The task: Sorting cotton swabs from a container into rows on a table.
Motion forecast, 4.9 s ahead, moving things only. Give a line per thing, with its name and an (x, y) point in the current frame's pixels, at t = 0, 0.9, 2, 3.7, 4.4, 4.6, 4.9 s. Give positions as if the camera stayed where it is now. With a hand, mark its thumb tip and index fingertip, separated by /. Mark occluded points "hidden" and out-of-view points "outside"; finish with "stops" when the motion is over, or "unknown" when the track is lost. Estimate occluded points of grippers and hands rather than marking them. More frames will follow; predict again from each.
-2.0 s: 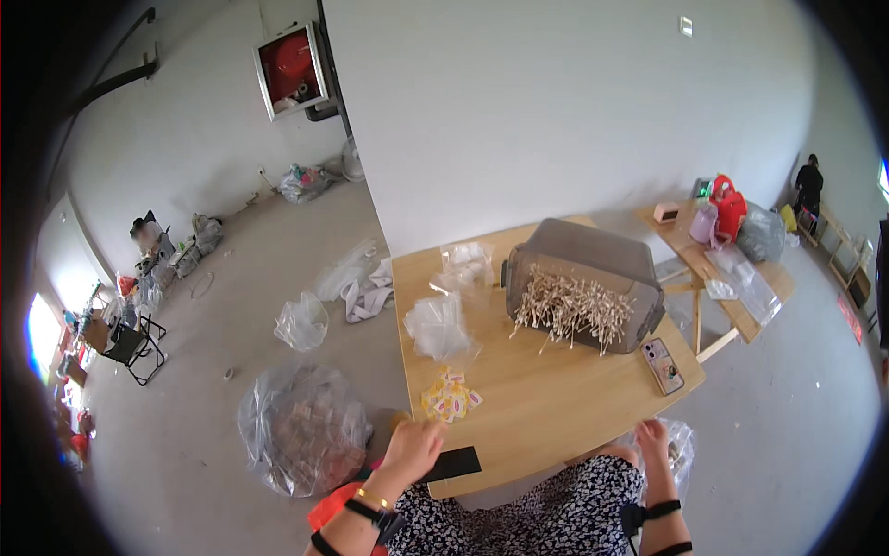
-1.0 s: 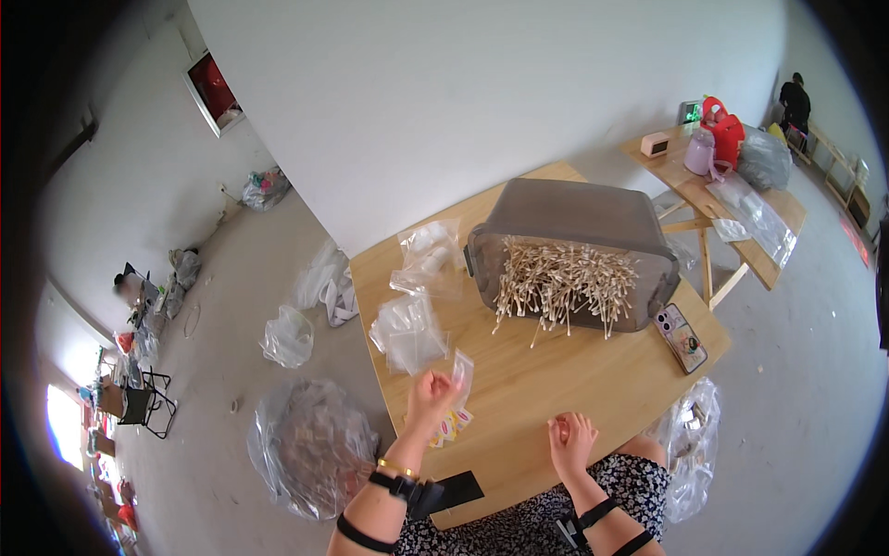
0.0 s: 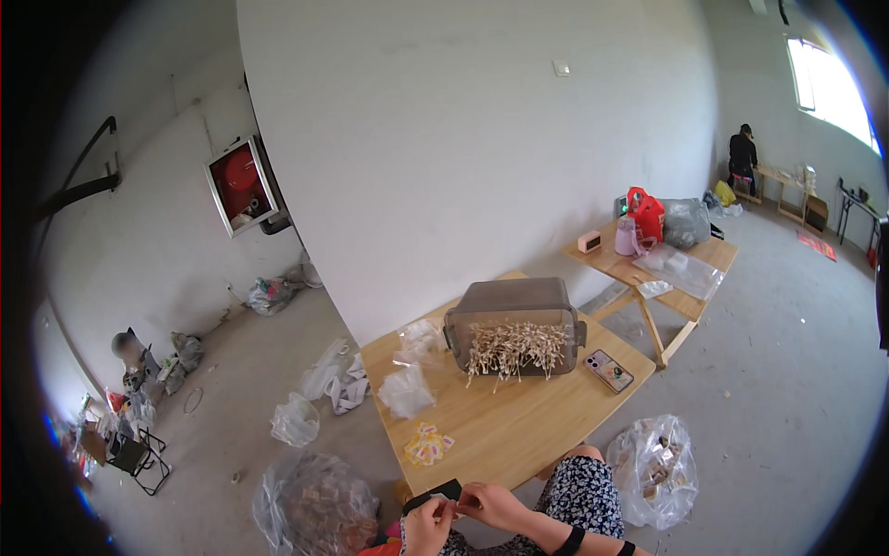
small clear plastic bag: (443, 502) (454, 490) (435, 510) (418, 512) (425, 505) stops
left hand: (450, 501)/(448, 504) (447, 513)/(445, 516) (464, 524)/(433, 495) (428, 527)/(412, 501) (444, 517)/(427, 488) (431, 510)/(415, 488) (433, 510)/(432, 493)
right hand: (454, 509)/(466, 505) (451, 515)/(461, 512) (448, 516)/(452, 515) (491, 512)/(493, 517) (496, 511)/(498, 517) (505, 509)/(506, 513) (503, 504)/(508, 503)

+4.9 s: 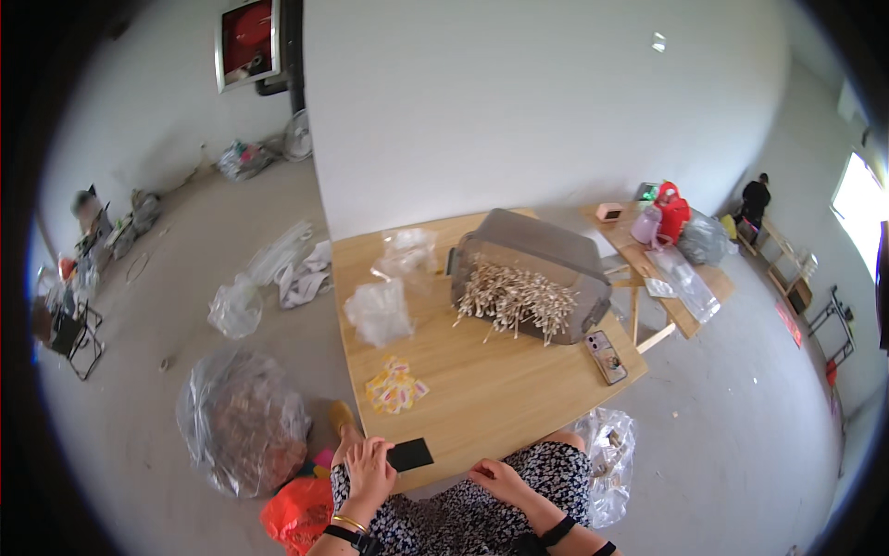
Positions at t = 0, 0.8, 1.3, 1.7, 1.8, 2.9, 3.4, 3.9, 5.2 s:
handful of cotton swabs: hidden hidden hidden hidden hidden (476, 311) (463, 356) (463, 358) (447, 398)
left hand: (389, 466)/(391, 446) (463, 440)/(459, 412) (465, 444)/(459, 418) (469, 444)/(461, 420) (469, 443)/(462, 418) stops
right hand: (468, 474)/(471, 472) (475, 322)/(475, 319) (416, 332)/(432, 306) (426, 323)/(447, 305) (430, 329)/(448, 311) (475, 328)/(473, 324) (479, 366)/(472, 362) (444, 369)/(448, 367) (449, 395)/(449, 387)

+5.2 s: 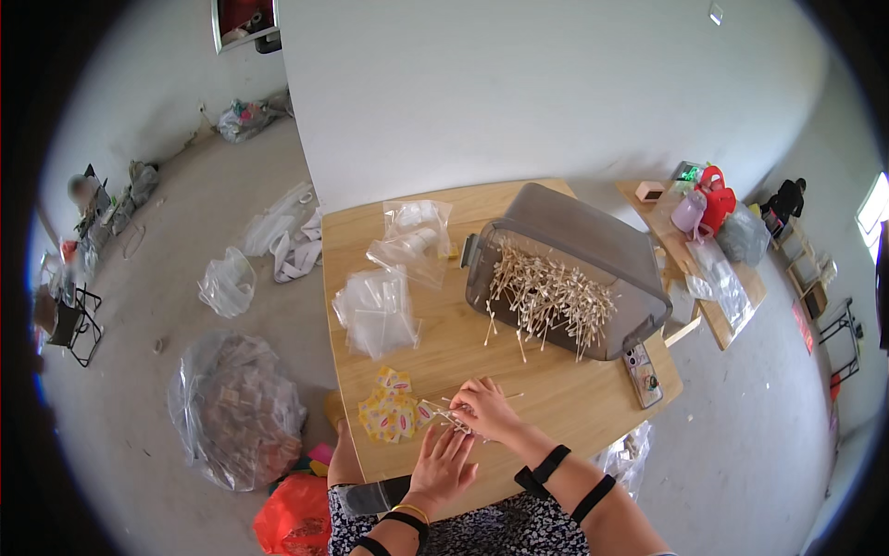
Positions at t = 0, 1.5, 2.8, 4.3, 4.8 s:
handful of cotton swabs: (456, 416) (470, 415) (471, 420) (485, 428) (483, 430)
left hand: (475, 466)/(472, 434) (468, 434)/(445, 395) (449, 431)/(457, 415) (463, 443)/(472, 410) (463, 445)/(472, 414)
right hand: (459, 413)/(459, 402) (499, 430)/(500, 409) (489, 429)/(492, 407) (512, 436)/(519, 419) (537, 411)/(537, 406)

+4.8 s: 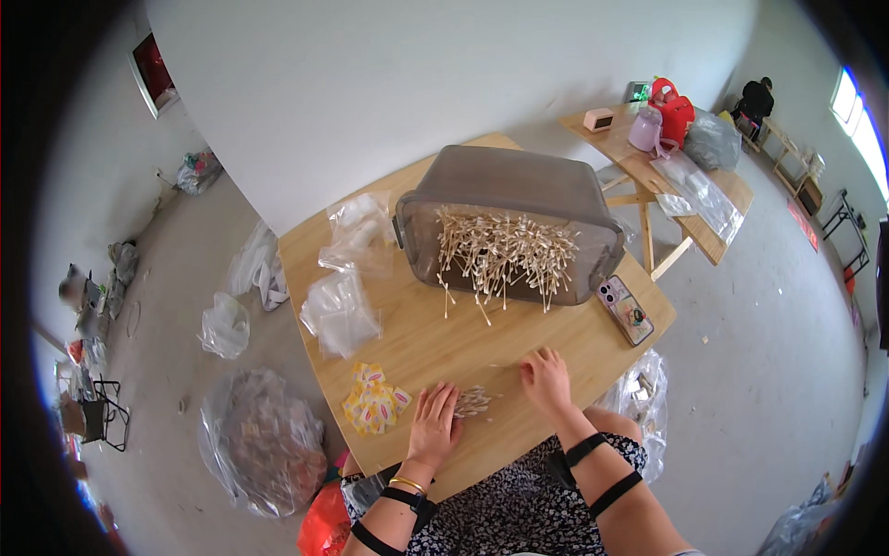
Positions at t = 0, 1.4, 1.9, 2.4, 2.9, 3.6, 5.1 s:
handful of cotton swabs: (471, 402) (453, 404) (458, 402) (453, 402) (454, 403) (461, 397) (455, 384)
left hand: (456, 420)/(455, 389) (405, 383)/(402, 378) (450, 393)/(444, 374) (462, 433)/(443, 367) (451, 435)/(449, 369) (472, 415)/(448, 375) (476, 416)/(449, 369)
right hand: (522, 371)/(521, 367) (496, 391)/(494, 382) (494, 395)/(491, 385) (491, 396)/(489, 383) stops

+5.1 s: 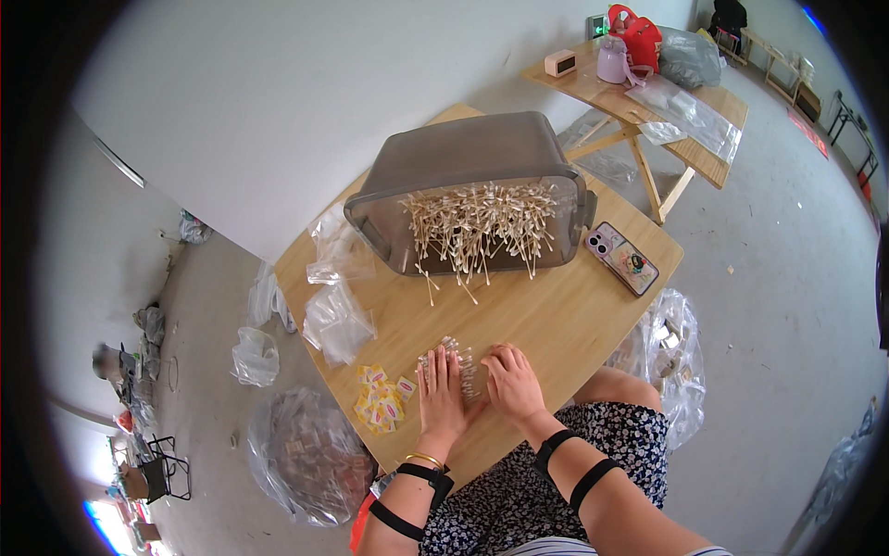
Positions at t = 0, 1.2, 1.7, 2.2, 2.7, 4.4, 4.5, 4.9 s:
left hand: (486, 397)/(448, 355) (490, 434)/(459, 393) (491, 430)/(455, 392) (492, 445)/(464, 406) (490, 436)/(456, 397) (493, 418)/(463, 378) stops

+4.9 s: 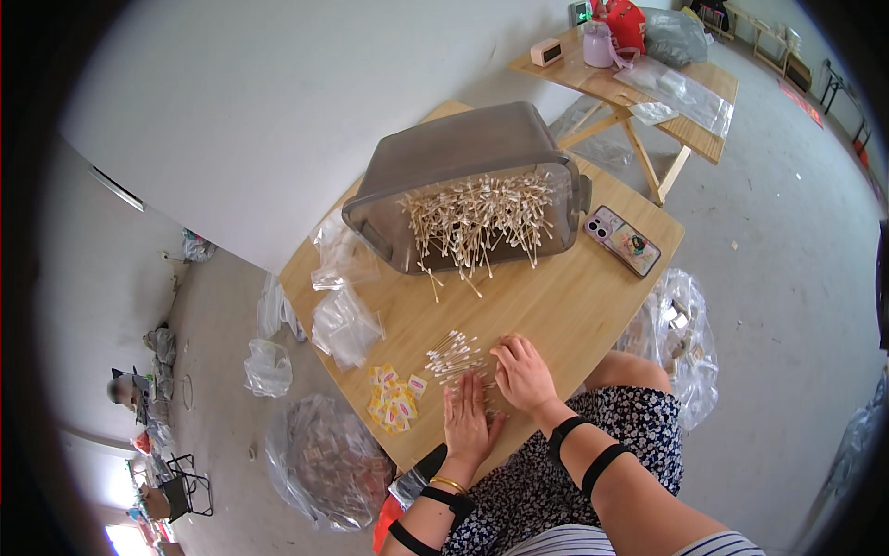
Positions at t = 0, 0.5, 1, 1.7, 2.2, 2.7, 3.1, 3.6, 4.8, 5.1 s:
handful of cotton swabs: (458, 367) (467, 378) (469, 381) (459, 399) (459, 399) (459, 399) (459, 399) (459, 399) (468, 373) (468, 370)
left hand: (502, 412)/(474, 376) (480, 362)/(443, 330) (476, 371)/(448, 336) (426, 490)/(416, 477) (425, 514)/(414, 504) (418, 521)/(408, 511) (427, 514)/(420, 504) (459, 479)/(442, 462) (500, 430)/(473, 397) (503, 425)/(473, 391)
right hand: (499, 367)/(498, 351) (500, 368)/(498, 351) (500, 367)/(498, 349) (469, 398)/(445, 375) unknown

